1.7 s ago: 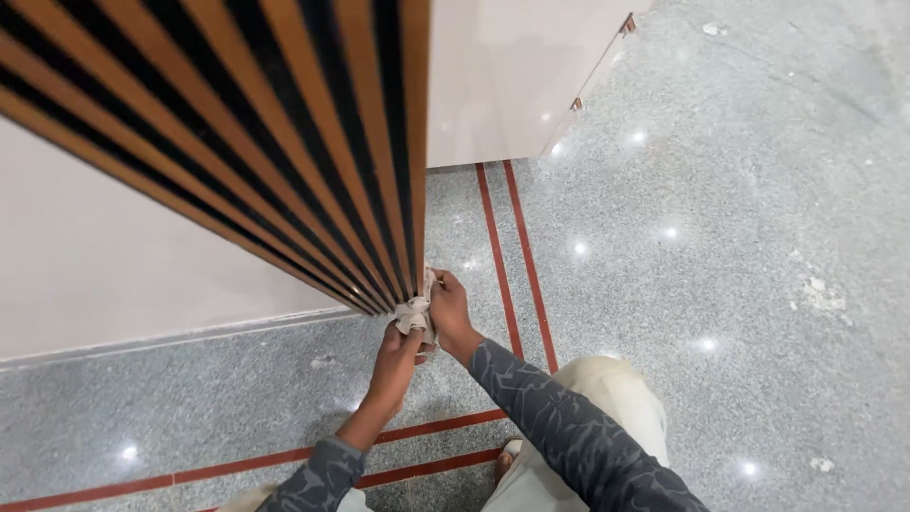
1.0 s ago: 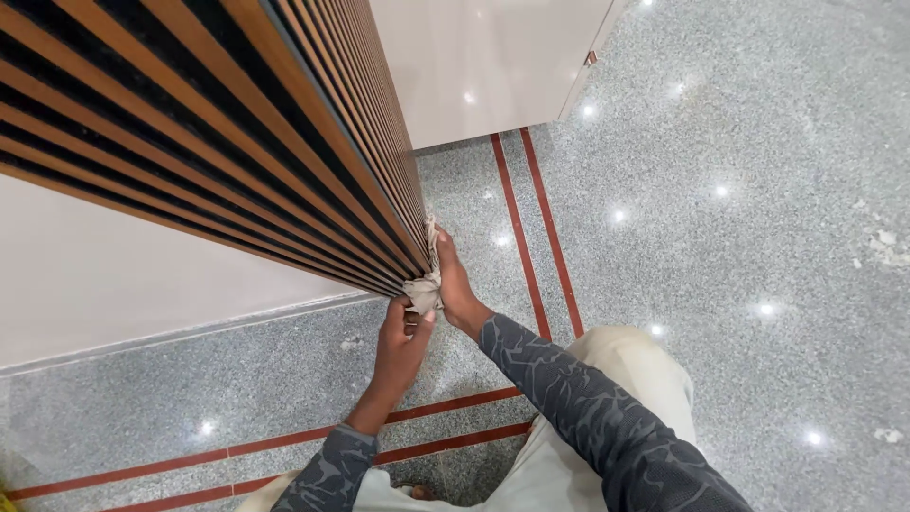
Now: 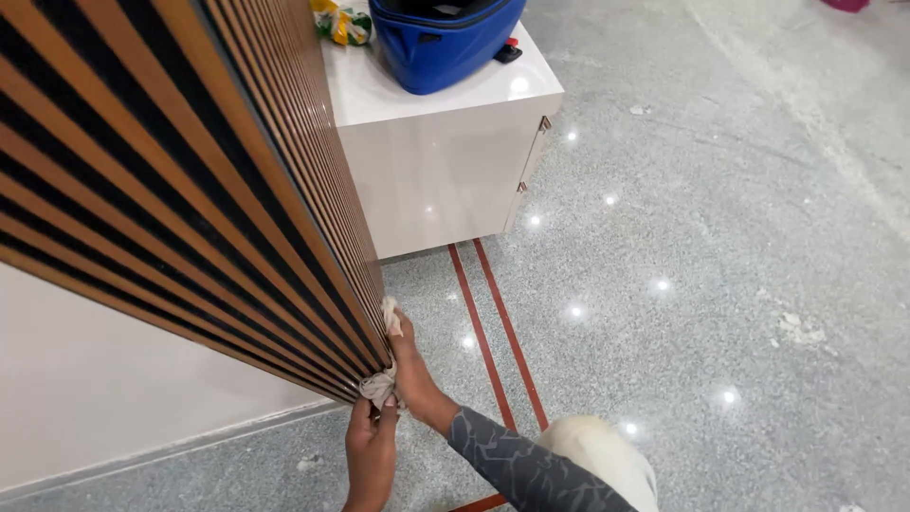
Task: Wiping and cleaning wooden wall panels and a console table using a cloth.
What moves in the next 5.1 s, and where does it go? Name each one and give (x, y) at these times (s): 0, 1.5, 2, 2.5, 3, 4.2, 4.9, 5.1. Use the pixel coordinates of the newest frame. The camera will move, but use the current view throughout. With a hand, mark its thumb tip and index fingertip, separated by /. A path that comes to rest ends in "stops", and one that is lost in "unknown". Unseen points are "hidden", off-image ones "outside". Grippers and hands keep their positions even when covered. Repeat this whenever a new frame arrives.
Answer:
beige cleaning cloth: (380, 378) (312, 385) (351, 399) (323, 397) (364, 403) (402, 382) (405, 354) (407, 356)
left hand: (390, 400)/(388, 386) (233, 395)/(209, 399) (306, 406)/(296, 401) (268, 409)/(261, 398) (323, 414)/(332, 405) (376, 398)/(370, 380) (382, 397)/(382, 393) (375, 391)/(376, 392)
right hand: (397, 326)/(390, 307) (372, 358)/(384, 294) (386, 374)/(392, 324) (369, 382)/(387, 327) (387, 401)/(404, 373) (400, 355)/(413, 360) (400, 351)/(397, 337) (394, 361)/(396, 341)

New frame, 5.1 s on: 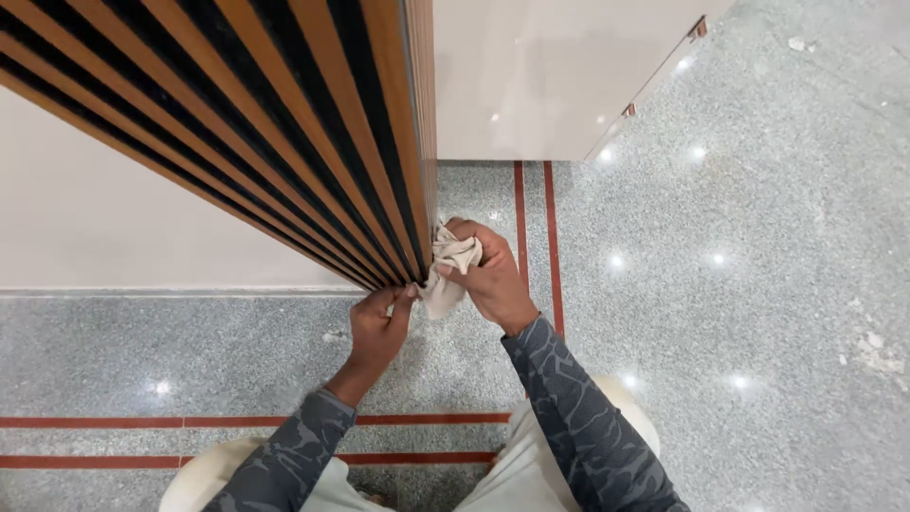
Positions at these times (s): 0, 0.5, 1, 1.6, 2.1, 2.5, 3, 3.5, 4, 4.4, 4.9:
beige cleaning cloth: (451, 263) (445, 276) (442, 287) (422, 292) (423, 300) (439, 293) (462, 241) (453, 215) (454, 196) (446, 180) (457, 180)
left hand: (409, 287)/(409, 288) (413, 290)/(410, 291) (445, 308)/(429, 284) (401, 290)/(389, 277) (403, 295)/(390, 288) (414, 300)/(397, 289) (449, 320)/(454, 305) (419, 276)/(423, 258) (441, 282)/(455, 250) (458, 264)/(467, 224) (473, 281)/(472, 232)
right hand: (437, 266)/(445, 246) (439, 271)/(439, 260) (447, 269)/(443, 265) (446, 276)/(442, 285) (437, 283)/(443, 280) (461, 257)/(450, 258) (464, 243)/(447, 225) (456, 216)/(445, 199) (472, 220)/(459, 178) (474, 199)/(447, 162) (474, 201)/(443, 166)

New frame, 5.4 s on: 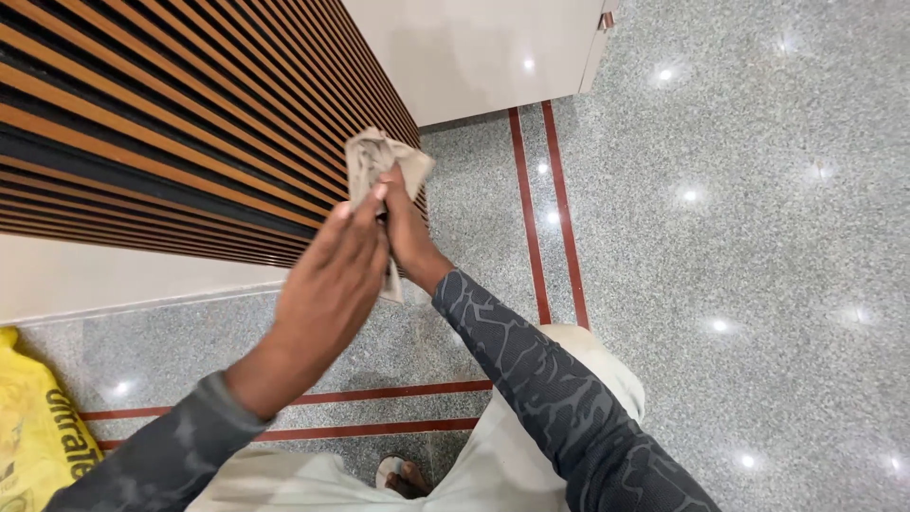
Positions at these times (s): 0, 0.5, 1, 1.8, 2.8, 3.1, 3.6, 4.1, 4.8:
beige cleaning cloth: (374, 171) (382, 189) (394, 194) (404, 246) (410, 234) (398, 230) (428, 251) (423, 237) (414, 222)
left hand: (367, 261)/(375, 211) (365, 280)/(365, 251) (380, 272)/(396, 242) (351, 288)/(350, 297) (352, 271)/(355, 274) (330, 277)/(334, 279) (391, 289)/(393, 282) (404, 288)/(404, 277) (408, 280)/(414, 265)
right hand: (392, 177)/(366, 166) (417, 152)/(385, 128) (429, 160)/(400, 162) (417, 181)/(411, 157) (415, 173)/(413, 153) (406, 167)/(401, 141) (430, 201)/(429, 190) (425, 177)/(415, 175) (418, 156)/(398, 163)

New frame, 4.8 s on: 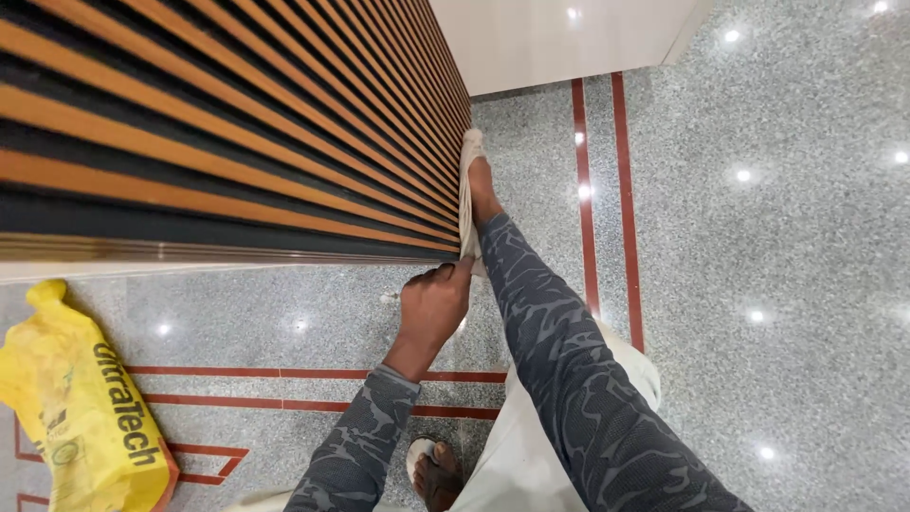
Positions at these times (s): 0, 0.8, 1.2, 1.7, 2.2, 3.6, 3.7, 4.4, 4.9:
beige cleaning cloth: (468, 206) (462, 181) (479, 202) (509, 207) (517, 225) (477, 239) (477, 249) (488, 219) (489, 169)
left hand: (461, 274)/(469, 258) (438, 294)/(444, 280) (439, 291)/(439, 282) (448, 283)/(448, 276) (451, 280)/(449, 270) (394, 283)/(381, 276) (397, 283)/(387, 278) (442, 283)/(441, 277) (477, 308)/(461, 281)
right hand: (474, 130)/(450, 136) (459, 168)/(468, 131) (472, 222)/(479, 138) (513, 221)/(516, 189) (503, 257)/(519, 200) (434, 277)/(462, 222) (442, 275)/(455, 233) (485, 204)/(469, 193) (477, 206)/(474, 186)

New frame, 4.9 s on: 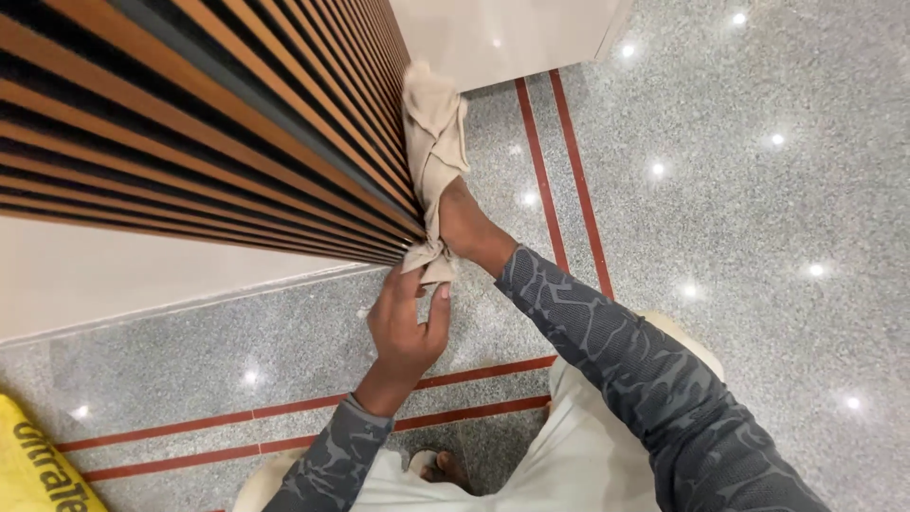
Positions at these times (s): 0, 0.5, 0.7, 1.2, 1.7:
beige cleaning cloth: (434, 156) (451, 202) (445, 204) (449, 198) (441, 169)
left hand: (443, 283)/(425, 258) (440, 285)/(432, 258) (435, 289)/(432, 263) (454, 291)/(447, 264) (457, 284)/(439, 249)
right hand: (427, 198)/(420, 181) (429, 189)/(408, 194) (427, 185)/(404, 186) (422, 200)/(408, 196) (419, 178)/(409, 171)

